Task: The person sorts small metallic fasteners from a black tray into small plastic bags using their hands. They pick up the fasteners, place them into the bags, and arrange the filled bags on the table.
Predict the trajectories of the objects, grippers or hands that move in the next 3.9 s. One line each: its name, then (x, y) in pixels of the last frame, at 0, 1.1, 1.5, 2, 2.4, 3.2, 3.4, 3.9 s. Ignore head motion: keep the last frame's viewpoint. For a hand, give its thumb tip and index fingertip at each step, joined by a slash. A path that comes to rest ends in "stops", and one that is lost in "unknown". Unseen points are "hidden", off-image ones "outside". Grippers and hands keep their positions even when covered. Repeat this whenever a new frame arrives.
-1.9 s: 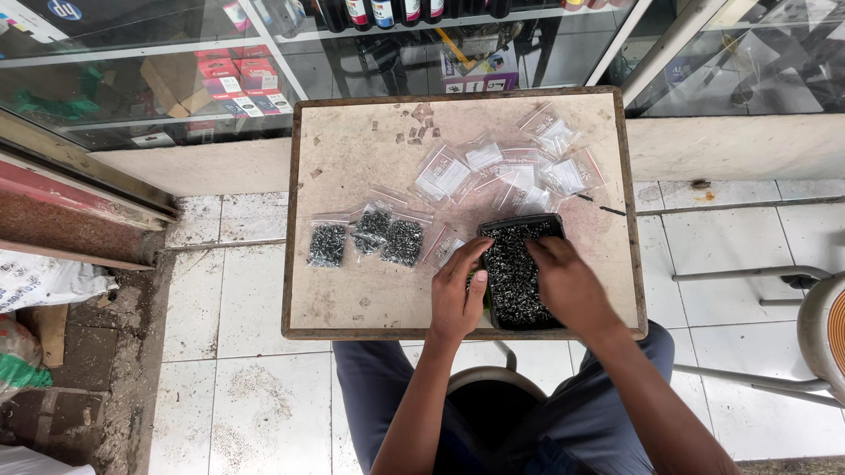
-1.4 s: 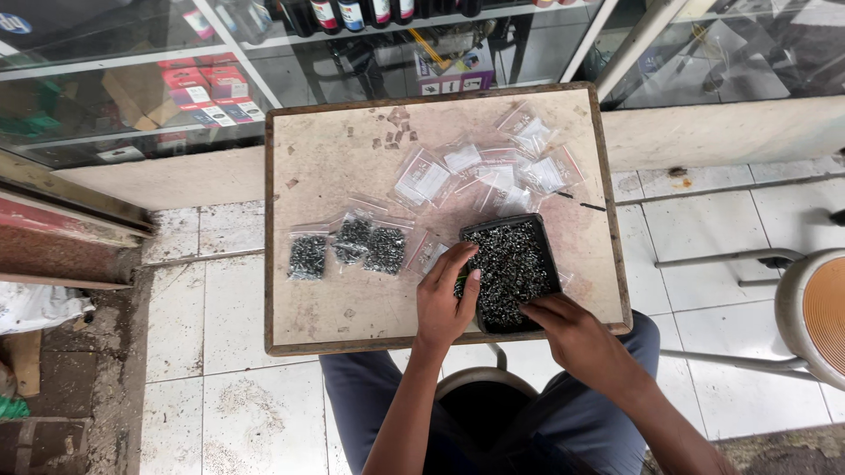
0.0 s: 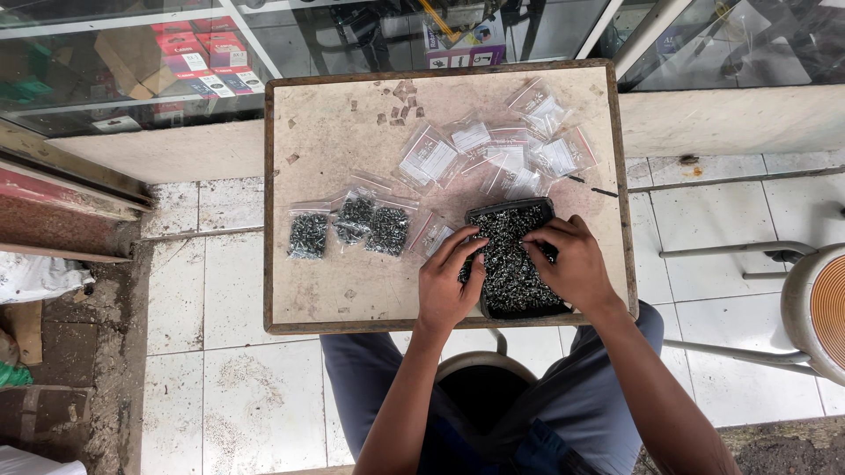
left hand: (479, 254)/(489, 241) (477, 252)/(487, 240) (426, 242)/(428, 231) (426, 245)/(457, 230) (431, 259)/(471, 230) (447, 252)/(478, 236) (452, 252)/(478, 236) (457, 251)/(479, 241)
right hand: (526, 245)/(521, 242) (524, 266)/(521, 263) (529, 262)/(530, 259) (530, 254)/(525, 231) (570, 246)/(563, 234) (531, 277)/(524, 267) (522, 289)/(516, 278) (528, 285)/(524, 285)

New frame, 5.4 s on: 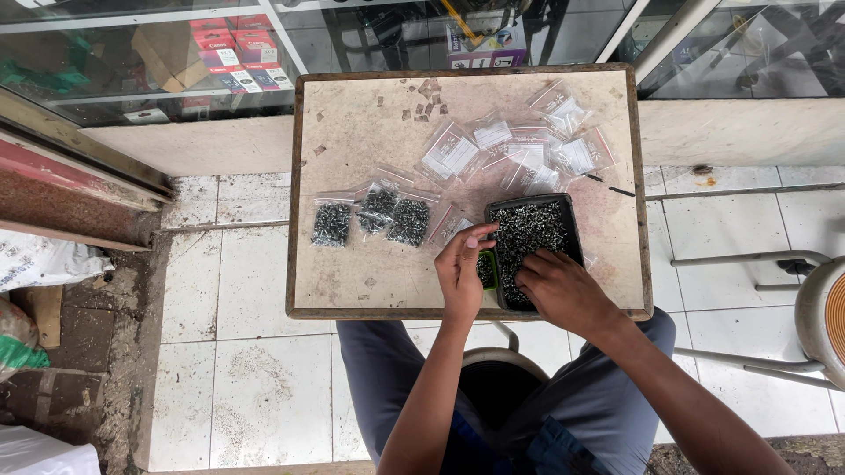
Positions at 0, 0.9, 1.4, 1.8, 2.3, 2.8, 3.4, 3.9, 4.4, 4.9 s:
left hand: (472, 236)/(492, 228) (489, 248)/(511, 239) (497, 244)/(517, 231) (492, 240)/(512, 232) (490, 236)/(509, 229) (502, 234)/(515, 229) (499, 233)/(512, 230) (460, 226)/(495, 214) (479, 241)/(501, 231) (448, 232)/(479, 224)
right hand: (522, 286)/(523, 283) (561, 257)/(553, 250) (538, 266)/(534, 265) (538, 275)/(532, 273) (568, 228)/(560, 222) (567, 236)/(563, 232) (564, 238)/(558, 233) (510, 257)/(506, 237) (535, 251)/(530, 244) (531, 249)/(526, 244)

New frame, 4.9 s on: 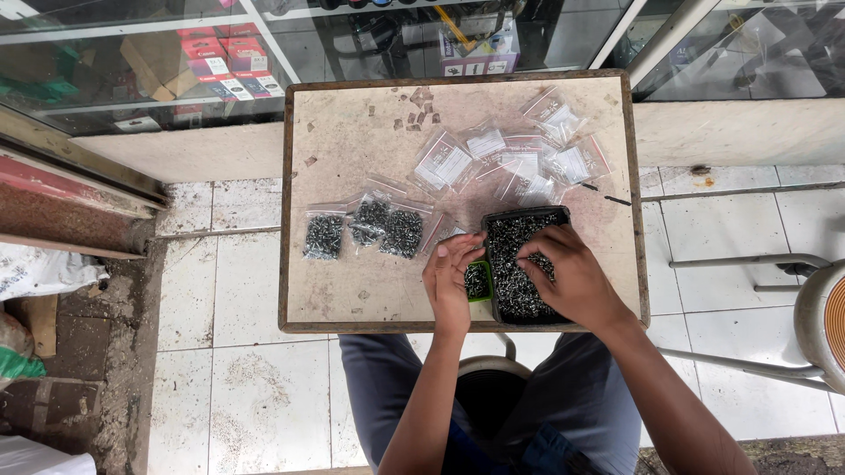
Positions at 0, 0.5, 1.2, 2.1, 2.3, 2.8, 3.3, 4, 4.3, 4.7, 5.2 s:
left hand: (439, 247)/(471, 238) (464, 259)/(499, 241) (471, 254)/(489, 234) (480, 260)/(498, 243) (481, 258)/(498, 243) (484, 260)/(498, 248) (478, 257)/(496, 248) (469, 264)/(498, 247) (470, 264)/(495, 245) (477, 261)/(496, 248) (477, 256)/(499, 246)
right hand: (524, 263)/(519, 258) (545, 237)/(538, 223) (525, 231)/(523, 229) (526, 234)/(520, 228) (524, 236)/(522, 231) (533, 236)/(530, 232) (548, 238)/(543, 234) (558, 239)/(550, 231) (544, 243)/(542, 238) (540, 237)/(538, 232) (514, 248)/(507, 245)

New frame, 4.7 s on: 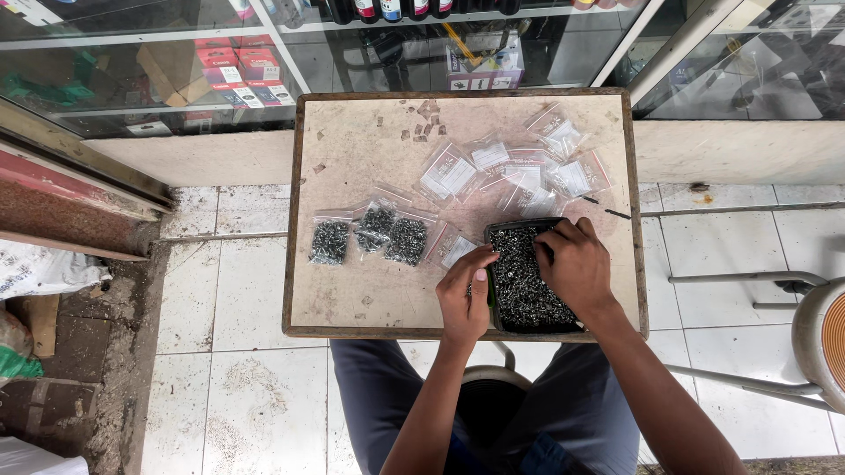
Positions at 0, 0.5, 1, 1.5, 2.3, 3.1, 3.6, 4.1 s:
left hand: (479, 267)/(498, 256) (479, 263)/(501, 254) (482, 263)/(501, 256) (486, 262)/(503, 257) (495, 263)/(508, 259) (477, 258)/(495, 258) (439, 265)/(480, 261) (490, 264)/(508, 250)
right hand: (540, 247)/(538, 242) (514, 257)/(508, 254) (536, 255)/(527, 253) (531, 266)/(524, 266) (518, 274)/(521, 273) (531, 271)/(532, 265) (553, 253)/(545, 238) (551, 259)/(544, 248)

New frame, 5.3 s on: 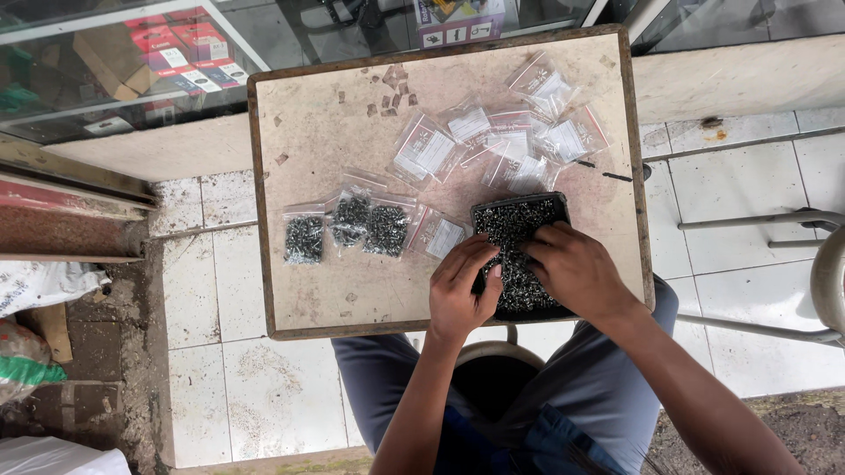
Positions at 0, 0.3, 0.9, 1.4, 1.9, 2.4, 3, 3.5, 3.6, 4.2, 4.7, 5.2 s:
left hand: (499, 263)/(501, 250) (492, 263)/(502, 250) (489, 261)/(501, 249) (484, 259)/(500, 248) (485, 259)/(500, 247) (482, 257)/(499, 248) (486, 256)/(500, 247) (489, 256)/(500, 248) (490, 257)/(501, 249) (430, 254)/(453, 258) (459, 271)/(485, 249) (466, 268)/(489, 253)
right hand: (530, 266)/(527, 255) (523, 259)/(512, 244) (525, 247)/(516, 238) (553, 285)/(549, 284) (542, 292)/(543, 288) (555, 255)/(558, 236) (550, 242)/(545, 237) (546, 231)/(546, 225) (547, 228)/(547, 223) (497, 284)/(492, 263) (547, 252)/(540, 239) (521, 247)/(519, 245)

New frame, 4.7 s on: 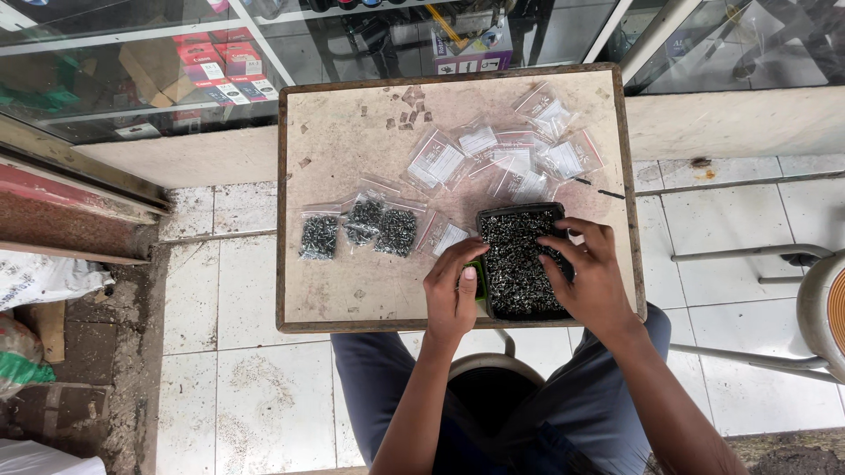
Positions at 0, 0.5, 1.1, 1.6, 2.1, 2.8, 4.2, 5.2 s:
left hand: (463, 263)/(487, 245) (469, 262)/(491, 250) (473, 259)/(494, 252) (477, 259)/(494, 253) (482, 259)/(494, 258) (435, 247)/(461, 236) (472, 260)/(486, 247) (471, 259)/(487, 249)
right hand: (544, 255)/(538, 242) (520, 254)/(517, 251) (511, 227)/(505, 226) (503, 231)/(504, 234) (502, 228)/(500, 230) (483, 282)/(475, 279) (495, 233)/(493, 216) (495, 224)/(492, 222)

